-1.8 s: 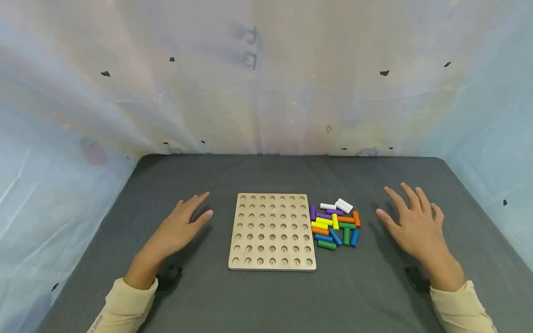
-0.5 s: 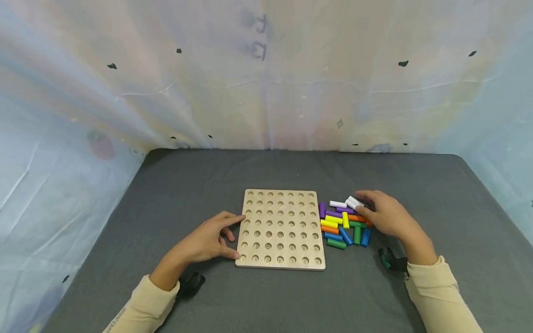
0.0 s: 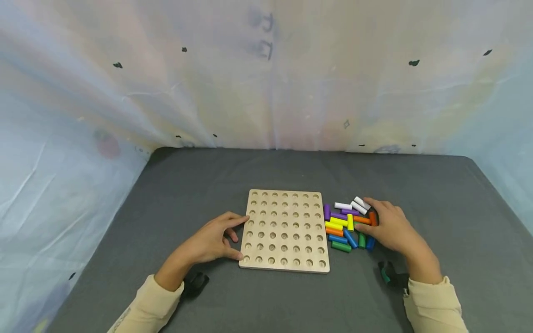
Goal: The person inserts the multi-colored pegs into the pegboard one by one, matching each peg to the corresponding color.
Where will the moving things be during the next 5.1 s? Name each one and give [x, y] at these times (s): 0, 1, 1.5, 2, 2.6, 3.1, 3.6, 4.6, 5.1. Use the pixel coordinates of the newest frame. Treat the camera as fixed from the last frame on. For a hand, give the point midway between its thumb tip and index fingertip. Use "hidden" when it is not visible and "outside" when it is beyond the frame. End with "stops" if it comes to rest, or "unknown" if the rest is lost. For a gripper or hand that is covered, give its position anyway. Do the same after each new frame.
white peg: [362, 203] [364, 205] [365, 204] [366, 201] [364, 200] [361, 202] [360, 201] [352, 200] [335, 206]
right hand: [356, 213] [361, 209] [360, 206] [360, 202] [358, 202] [355, 204] [354, 204] [349, 202] [330, 210]

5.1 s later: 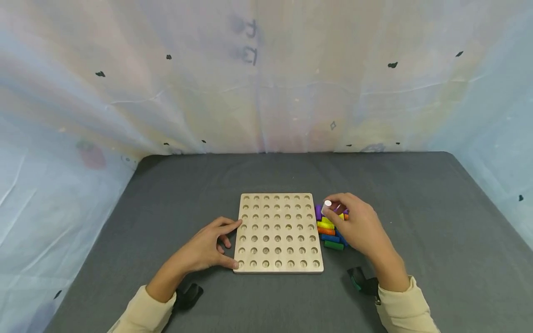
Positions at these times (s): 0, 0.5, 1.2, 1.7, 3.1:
white peg: [326, 205] [295, 211] [257, 195] [249, 190] [245, 196]
right hand: [322, 210] [288, 215] [251, 198] [244, 193] [256, 195]

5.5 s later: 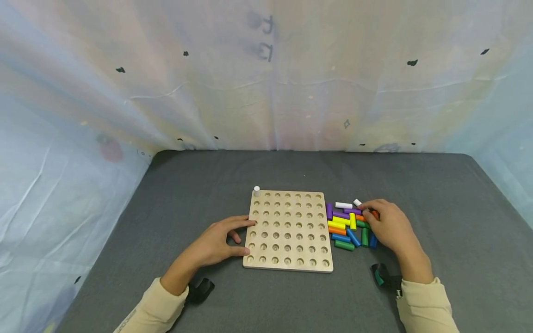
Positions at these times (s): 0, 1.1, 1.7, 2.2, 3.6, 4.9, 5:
white peg: [359, 203] [364, 205] [362, 203] [363, 201] [359, 200] [334, 206] [329, 207]
right hand: [359, 211] [363, 209] [362, 205] [363, 203] [352, 199] [328, 209] [324, 209]

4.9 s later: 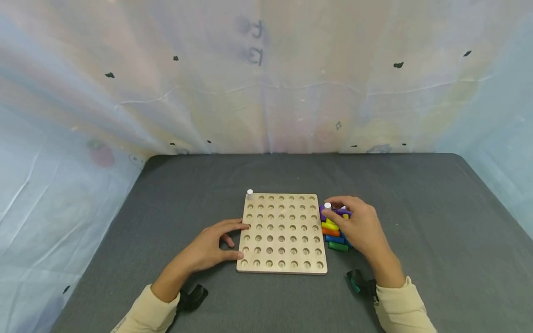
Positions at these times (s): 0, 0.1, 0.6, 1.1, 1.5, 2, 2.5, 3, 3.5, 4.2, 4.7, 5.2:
white peg: [327, 207] [323, 208] [291, 198] [269, 188] [261, 188] [260, 194] stops
right hand: [322, 210] [318, 210] [284, 200] [262, 190] [255, 190] [254, 196] [255, 196] [286, 210] [326, 207] [332, 205] stops

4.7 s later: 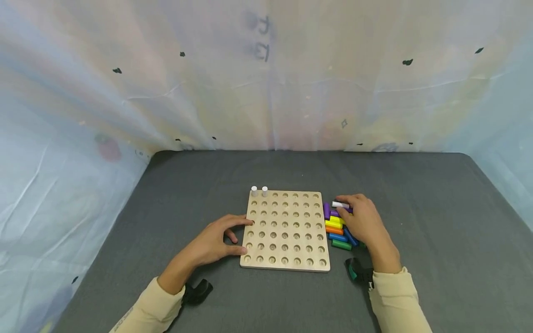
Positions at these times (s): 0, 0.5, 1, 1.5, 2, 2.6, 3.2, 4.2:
white peg: [341, 204] [340, 205] [342, 205] [342, 197] [329, 215] [318, 213] [302, 209] [259, 199]
right hand: [336, 203] [335, 206] [339, 207] [339, 198] [322, 216] [313, 216] [295, 214] [254, 200]

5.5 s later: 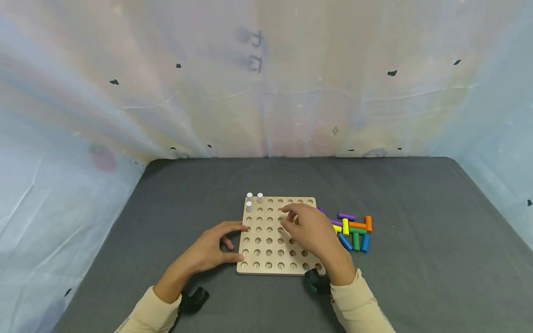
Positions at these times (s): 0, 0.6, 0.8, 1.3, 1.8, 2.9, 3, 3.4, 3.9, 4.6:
left hand: [243, 245] [243, 245] [243, 244] [243, 245] [243, 244] [243, 244] [243, 244] [241, 210] [246, 206] [242, 222]
right hand: [277, 218] [312, 223] [321, 224] [350, 219] [359, 221] [366, 226] [367, 225] [365, 227] stops

